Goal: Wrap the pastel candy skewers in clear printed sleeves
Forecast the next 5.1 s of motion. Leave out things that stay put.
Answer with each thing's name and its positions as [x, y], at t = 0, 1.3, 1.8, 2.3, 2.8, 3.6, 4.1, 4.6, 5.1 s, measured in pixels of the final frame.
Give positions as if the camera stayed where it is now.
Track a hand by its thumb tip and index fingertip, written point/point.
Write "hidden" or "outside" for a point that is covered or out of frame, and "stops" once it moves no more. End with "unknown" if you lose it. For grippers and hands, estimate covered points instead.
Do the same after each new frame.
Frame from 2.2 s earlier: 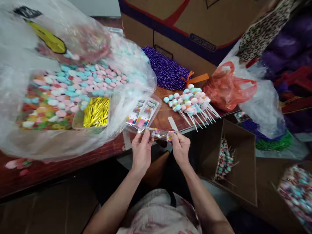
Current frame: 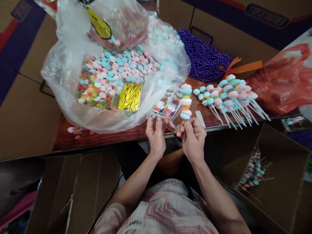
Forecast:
clear printed sleeve: [167, 123] [156, 118] [154, 119] [155, 122] [157, 121] [160, 118] stops
pastel candy skewer: [186, 105] [175, 133] [172, 134] [170, 136] [171, 133] [171, 130] [170, 131] stops
left hand: [162, 117]/[161, 118] [141, 109]/[143, 115] [139, 112]/[140, 113] [142, 111]/[144, 113] unknown
right hand: [185, 120]/[186, 127] [188, 145]/[186, 148] [185, 148]/[183, 150] [183, 148]/[181, 150] [184, 144]/[183, 146] [180, 143]/[175, 143] [175, 142]/[175, 148] [172, 143]/[172, 148] [175, 143]/[172, 145]

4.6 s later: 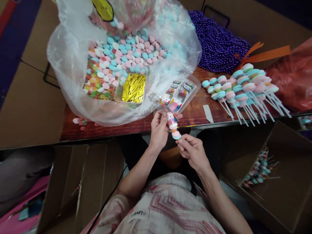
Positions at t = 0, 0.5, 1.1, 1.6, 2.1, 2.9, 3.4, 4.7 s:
clear printed sleeve: [164, 109] [166, 109] [165, 111] [165, 110] [171, 112] [166, 115] [167, 114] [162, 117]
left hand: [167, 111]/[168, 114] [169, 111]/[170, 114] [169, 113]/[171, 114] [174, 115]/[175, 118] [178, 120]/[182, 124] [171, 113]/[173, 117] [172, 112]/[175, 117] [154, 102]/[160, 106]
right hand: [178, 138]/[178, 144] [181, 138]/[178, 140] [180, 137]/[177, 138] [178, 135]/[178, 142] [180, 132]/[178, 139] [179, 135]/[176, 137] [177, 133]/[176, 130] [175, 135]/[177, 143]

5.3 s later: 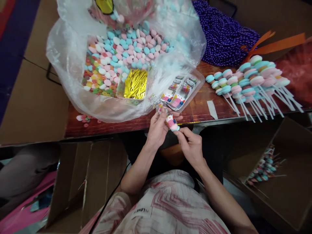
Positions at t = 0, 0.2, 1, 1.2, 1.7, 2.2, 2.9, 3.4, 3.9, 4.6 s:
clear printed sleeve: [166, 116] [167, 112] [170, 109] [169, 108] [171, 108] [169, 110] [167, 110] [167, 109] [167, 108] [168, 107]
pastel candy skewer: [170, 121] [171, 119] [173, 115] [173, 115] [175, 115] [173, 117] [171, 117] [171, 116] [171, 115] [173, 113]
left hand: [167, 105]/[171, 110] [167, 108]/[172, 111] [173, 113]/[177, 114] [171, 113]/[176, 115] [173, 113]/[171, 116] [172, 116]/[171, 124] [171, 112]/[173, 115] [171, 111]/[175, 115] [177, 113]/[178, 115] [180, 115]/[182, 116]
right hand: [176, 131]/[176, 138] [176, 129]/[178, 140] [179, 124]/[178, 132] [178, 126]/[179, 134] [183, 129]/[179, 130] [183, 132]/[179, 133] [178, 132]/[174, 134] [178, 129]/[175, 135] [177, 129]/[174, 132] [179, 126]/[175, 130]

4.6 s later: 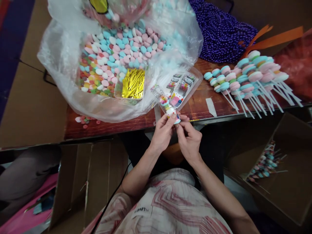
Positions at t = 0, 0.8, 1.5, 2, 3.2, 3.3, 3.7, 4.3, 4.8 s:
clear printed sleeve: [166, 105] [166, 105] [171, 105] [166, 104] [167, 105] [167, 105] [169, 105] [172, 99] [172, 99]
pastel candy skewer: [171, 112] [170, 112] [175, 111] [171, 112] [172, 112] [171, 112] [173, 112] [175, 106] [175, 106]
left hand: [178, 113]/[181, 114] [176, 114]/[176, 113] [172, 112]/[173, 106] [168, 103]/[172, 106] [172, 109]/[177, 112] [172, 110]/[178, 112] [174, 110]/[179, 113] [171, 114]/[173, 114] [175, 113]/[174, 118]
right hand: [177, 125]/[174, 128] [176, 121]/[176, 126] [179, 125]/[181, 135] [180, 127]/[179, 117] [179, 121]/[178, 124] [178, 121]/[177, 127] [179, 128]/[176, 132] stops

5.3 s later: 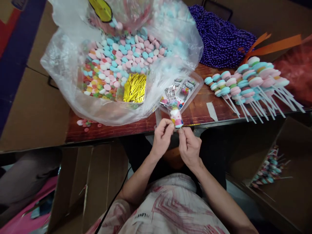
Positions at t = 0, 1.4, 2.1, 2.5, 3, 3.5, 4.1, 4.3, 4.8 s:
clear printed sleeve: [174, 109] [171, 114] [168, 118] [167, 112] [172, 112] [168, 113] [163, 111] [159, 108] [154, 104]
pastel candy skewer: [175, 115] [172, 116] [169, 119] [167, 112] [172, 111] [167, 111] [162, 109] [158, 107] [154, 106]
left hand: [176, 124]/[174, 131] [177, 134]/[178, 137] [176, 136]/[175, 141] [169, 123]/[174, 121] [180, 123]/[180, 128] [170, 116]/[179, 115] [170, 118]/[178, 120] [167, 115]/[175, 118] [159, 117]/[170, 112]
right hand: [181, 131]/[178, 138] [180, 130]/[180, 140] [178, 133]/[178, 144] [174, 132]/[171, 139] [174, 135]/[176, 146] [173, 132]/[171, 139] [169, 130]/[168, 138] [166, 128]/[166, 136] [162, 119]/[164, 132]

